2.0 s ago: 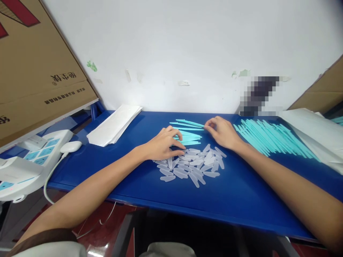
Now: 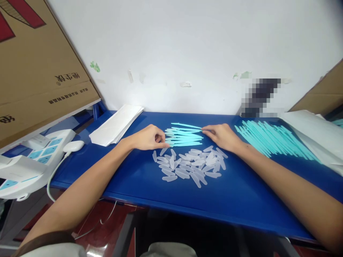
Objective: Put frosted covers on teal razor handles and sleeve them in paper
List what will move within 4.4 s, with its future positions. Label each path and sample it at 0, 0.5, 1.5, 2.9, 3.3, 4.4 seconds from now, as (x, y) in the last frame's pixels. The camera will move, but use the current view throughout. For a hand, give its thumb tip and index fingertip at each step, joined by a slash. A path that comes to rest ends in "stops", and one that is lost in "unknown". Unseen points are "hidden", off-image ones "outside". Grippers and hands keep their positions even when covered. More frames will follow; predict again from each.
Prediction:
teal razor handle: (186, 126) (186, 126) (186, 126) (195, 122) (188, 121) (188, 128)
frosted razor cover: hidden hidden hidden (159, 123) (161, 119) (171, 128)
left hand: (171, 146)/(163, 148) (164, 146)/(163, 148) (171, 128)/(173, 127) (161, 127)/(159, 125) (163, 121)/(161, 121) (169, 128)/(170, 128)
right hand: (204, 131)/(200, 131) (207, 129)/(207, 132) (208, 125)/(207, 129) (208, 128)/(209, 132) (208, 129)/(211, 133) (206, 130)/(207, 134)

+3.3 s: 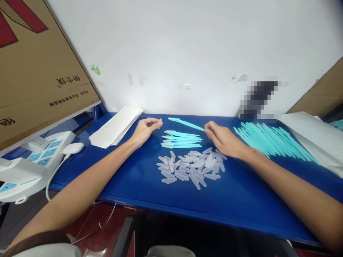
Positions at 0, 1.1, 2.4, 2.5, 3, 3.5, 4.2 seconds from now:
teal razor handle: (187, 124) (187, 131) hidden hidden hidden hidden hidden
frosted razor cover: (160, 121) (170, 130) hidden hidden hidden hidden hidden
bunch of capped teal razors: (182, 140) (182, 140) (176, 133) (178, 126) (216, 110) (190, 122) (178, 109)
white paper sleeve: (116, 126) (116, 126) (115, 121) (115, 119) (125, 101) (138, 111) (148, 114)
left hand: (163, 123)/(160, 123) (168, 130)/(170, 130) (131, 123)/(118, 107) (132, 120)/(117, 101) (122, 94)/(127, 94) (133, 102)/(145, 104) (154, 111)/(168, 114)
right hand: (207, 131)/(210, 135) (205, 131)/(206, 136) (179, 138)/(179, 135) (182, 131)/(182, 128) (204, 113)/(208, 119) (190, 128)/(192, 128) (182, 118)/(174, 113)

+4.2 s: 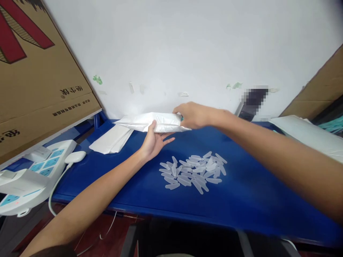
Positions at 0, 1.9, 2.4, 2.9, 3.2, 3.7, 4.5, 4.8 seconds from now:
white paper sleeve: (152, 122) (331, 129) stops
bunch of teal razor handles: hidden hidden (259, 135) (252, 134) (248, 128) (183, 140) (189, 140) (189, 140)
left hand: (156, 119)/(169, 120) (164, 124)/(167, 134) (165, 132)/(162, 139) (168, 138)/(164, 145) (168, 137)/(161, 145) (167, 134)/(168, 132) (180, 147)/(184, 142) (179, 147)/(183, 145)
right hand: (183, 125)/(175, 120) outside unknown

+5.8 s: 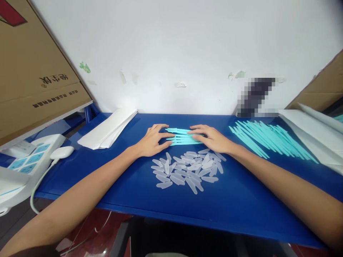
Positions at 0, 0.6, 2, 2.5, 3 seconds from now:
left hand: (172, 142)/(175, 136) (173, 144)/(176, 136) (170, 142)/(172, 130) stops
right hand: (192, 135)/(186, 134) (192, 135)/(186, 133) (203, 126)/(197, 125) unknown

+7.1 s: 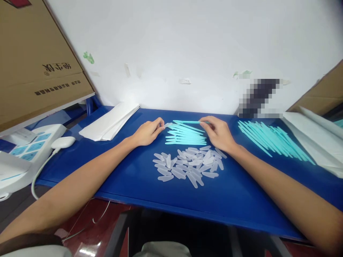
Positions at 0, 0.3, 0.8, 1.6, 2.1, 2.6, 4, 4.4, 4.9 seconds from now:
teal razor handle: (188, 122) (186, 124) (186, 122) (196, 123) stops
frosted razor cover: (167, 125) (168, 126) (170, 124) (182, 118) stops
teal razor handle: hidden hidden hidden (190, 126) (195, 118) (190, 115) (187, 115) (187, 115) (188, 118)
frosted razor cover: hidden hidden hidden hidden (184, 153) (169, 118) (164, 119) (165, 119) (171, 121)
left hand: (164, 128)/(162, 128) (164, 128)/(163, 129) (166, 124)/(166, 125) (175, 142)/(178, 142) (181, 156)/(185, 155) (168, 121)/(167, 122) (163, 116)/(159, 126) (163, 115)/(160, 125) (170, 122)/(167, 128)
right hand: (202, 123)/(198, 124) (201, 124)/(197, 125) (199, 122)/(194, 123) (201, 130)/(199, 130) (203, 125)/(205, 129) (205, 121)/(204, 123) (205, 114)/(206, 115) (205, 114)/(206, 114) (204, 117)/(204, 116)

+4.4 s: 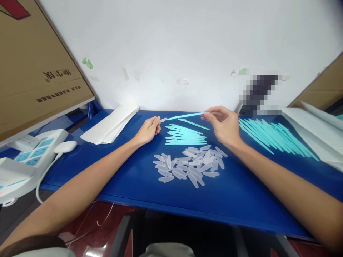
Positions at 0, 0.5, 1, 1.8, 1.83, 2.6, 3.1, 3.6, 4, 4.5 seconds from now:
teal razor handle: (185, 116) (186, 119) (186, 118) (191, 123) (191, 122) (188, 124) stops
frosted razor cover: (163, 120) (170, 122) (170, 122) (180, 120) stops
teal razor handle: hidden hidden hidden hidden hidden (190, 128) (186, 122) (184, 122) (184, 123) (183, 126)
frosted razor cover: hidden hidden hidden hidden hidden (181, 131) (164, 119) (167, 122) (166, 121) (171, 124)
left hand: (162, 117)/(159, 127) (169, 123)/(166, 129) (167, 124)/(168, 125) (167, 129)/(166, 131) (168, 130)/(167, 133) (183, 133)/(184, 134) (164, 122)/(162, 121) (166, 124)/(166, 123) (165, 123)/(165, 121) (168, 125)/(169, 124)
right hand: (204, 114)/(205, 114) (203, 117)/(203, 116) (204, 117)/(202, 117) (206, 126)/(204, 125) (206, 126)/(204, 125) (199, 129)/(200, 131) (201, 125)/(201, 127) (200, 125)/(199, 127) (200, 125)/(200, 126) (197, 126)/(196, 128)

